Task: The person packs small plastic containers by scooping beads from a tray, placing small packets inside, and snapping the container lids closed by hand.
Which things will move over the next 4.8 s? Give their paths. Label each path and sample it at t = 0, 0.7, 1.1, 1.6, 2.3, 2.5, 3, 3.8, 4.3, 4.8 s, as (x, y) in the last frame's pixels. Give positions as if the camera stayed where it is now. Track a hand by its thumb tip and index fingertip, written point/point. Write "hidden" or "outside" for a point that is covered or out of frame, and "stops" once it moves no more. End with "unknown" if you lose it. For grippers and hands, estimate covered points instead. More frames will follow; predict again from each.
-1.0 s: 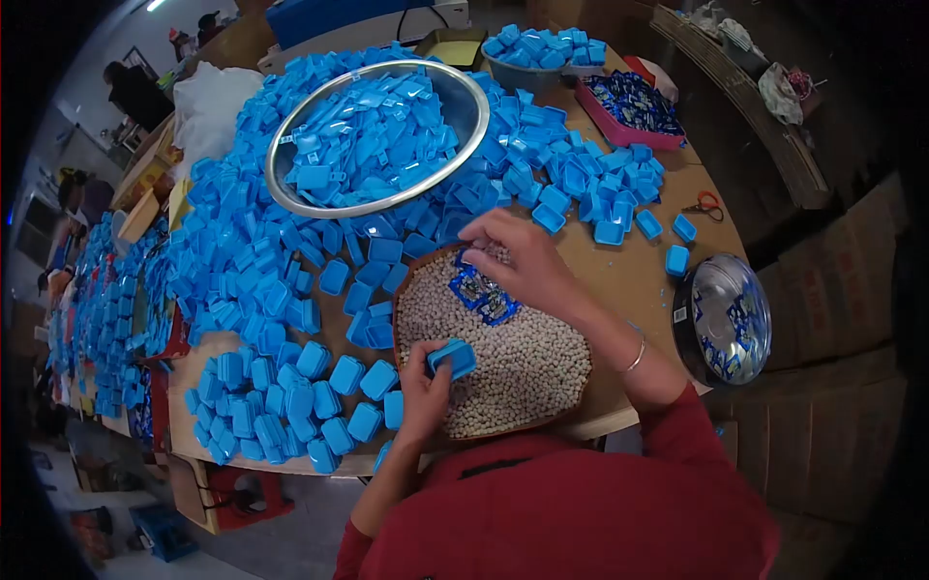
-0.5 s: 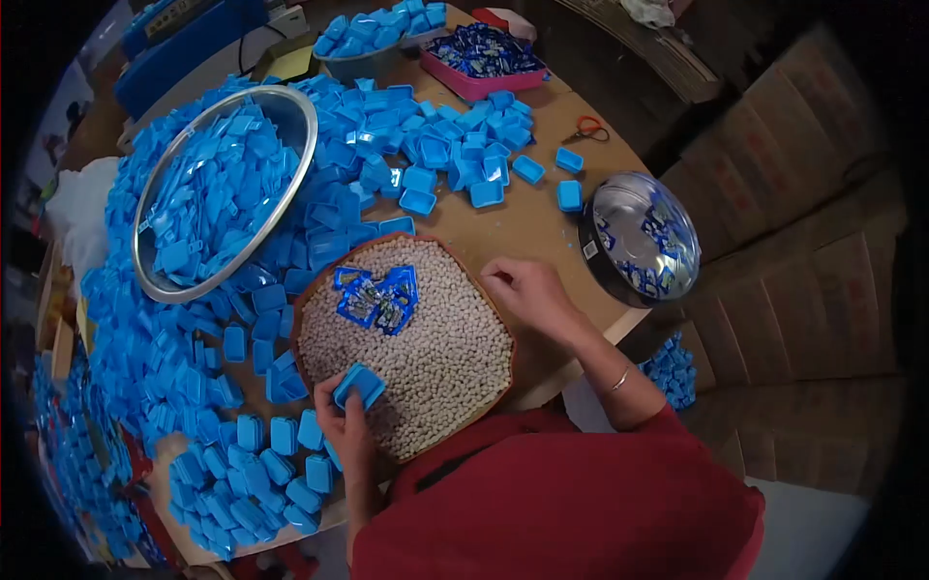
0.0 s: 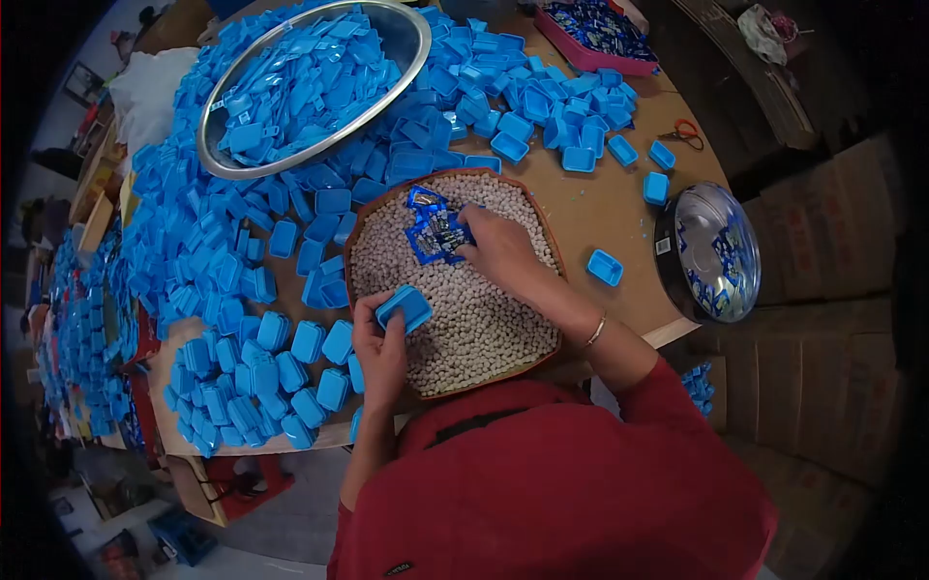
small blue plastic container: (405, 309) (413, 311) (408, 318) (399, 317) (411, 315) (417, 314) (416, 314) (410, 330) (399, 354) (400, 354)
small blue foil packet: (456, 241) (446, 296) (404, 314) (397, 312) (409, 311) (413, 311) (410, 312) (410, 330) hidden hidden
blue plastic lid: hidden hidden hidden hidden hidden hidden (93, 179) (422, 312) (395, 347) (390, 340)
left hand: (399, 314)/(393, 299) (411, 309)/(405, 296) (400, 309)/(399, 293) (404, 311)/(399, 294) (430, 320)/(417, 301) (431, 319)/(418, 300) (428, 313)/(416, 295) (427, 352)/(401, 302) (422, 362)/(401, 317) (396, 362)/(383, 317)
right hand: (462, 249)/(466, 221) (466, 295)/(462, 283) (433, 308)/(400, 296) (417, 308)/(404, 299) (247, 136)/(232, 123) (255, 143)/(237, 131) (107, 184)/(83, 168) (457, 322)/(427, 309) (434, 353)/(408, 348) (422, 357)/(390, 332)

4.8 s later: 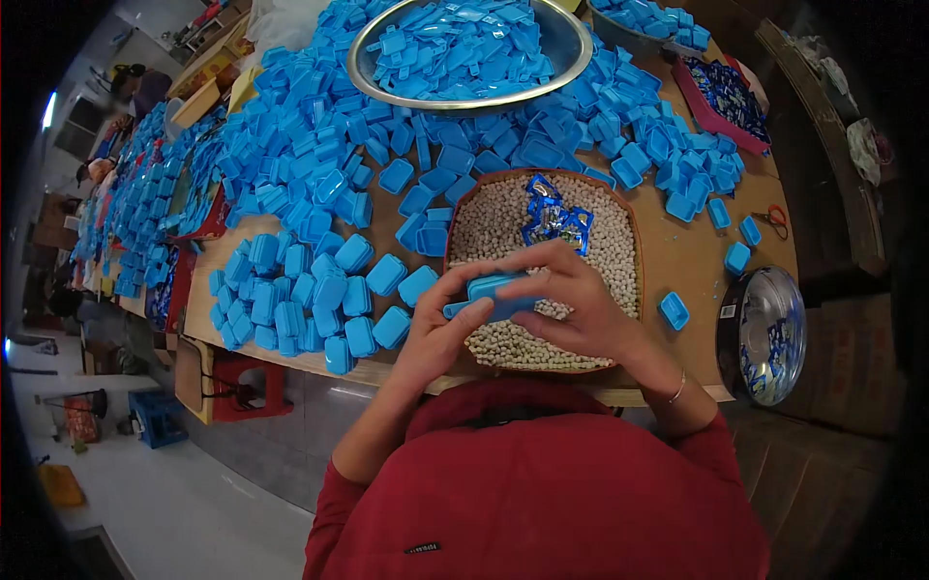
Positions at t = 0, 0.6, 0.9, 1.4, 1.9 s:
small blue plastic container: (499, 303) (504, 286) (502, 271) (493, 275) (501, 262)
blue plastic lid: (496, 287) (499, 270) (496, 258) (486, 266) (489, 254)
left hand: (492, 309)/(494, 267) (494, 304)/(492, 257) (498, 299)/(492, 252) (495, 281)/(487, 251) (496, 273)/(479, 234)
right hand: (518, 314)/(506, 277) (519, 284)/(510, 248) (516, 271)/(512, 237) (502, 269)/(501, 238) (484, 272)/(486, 238)

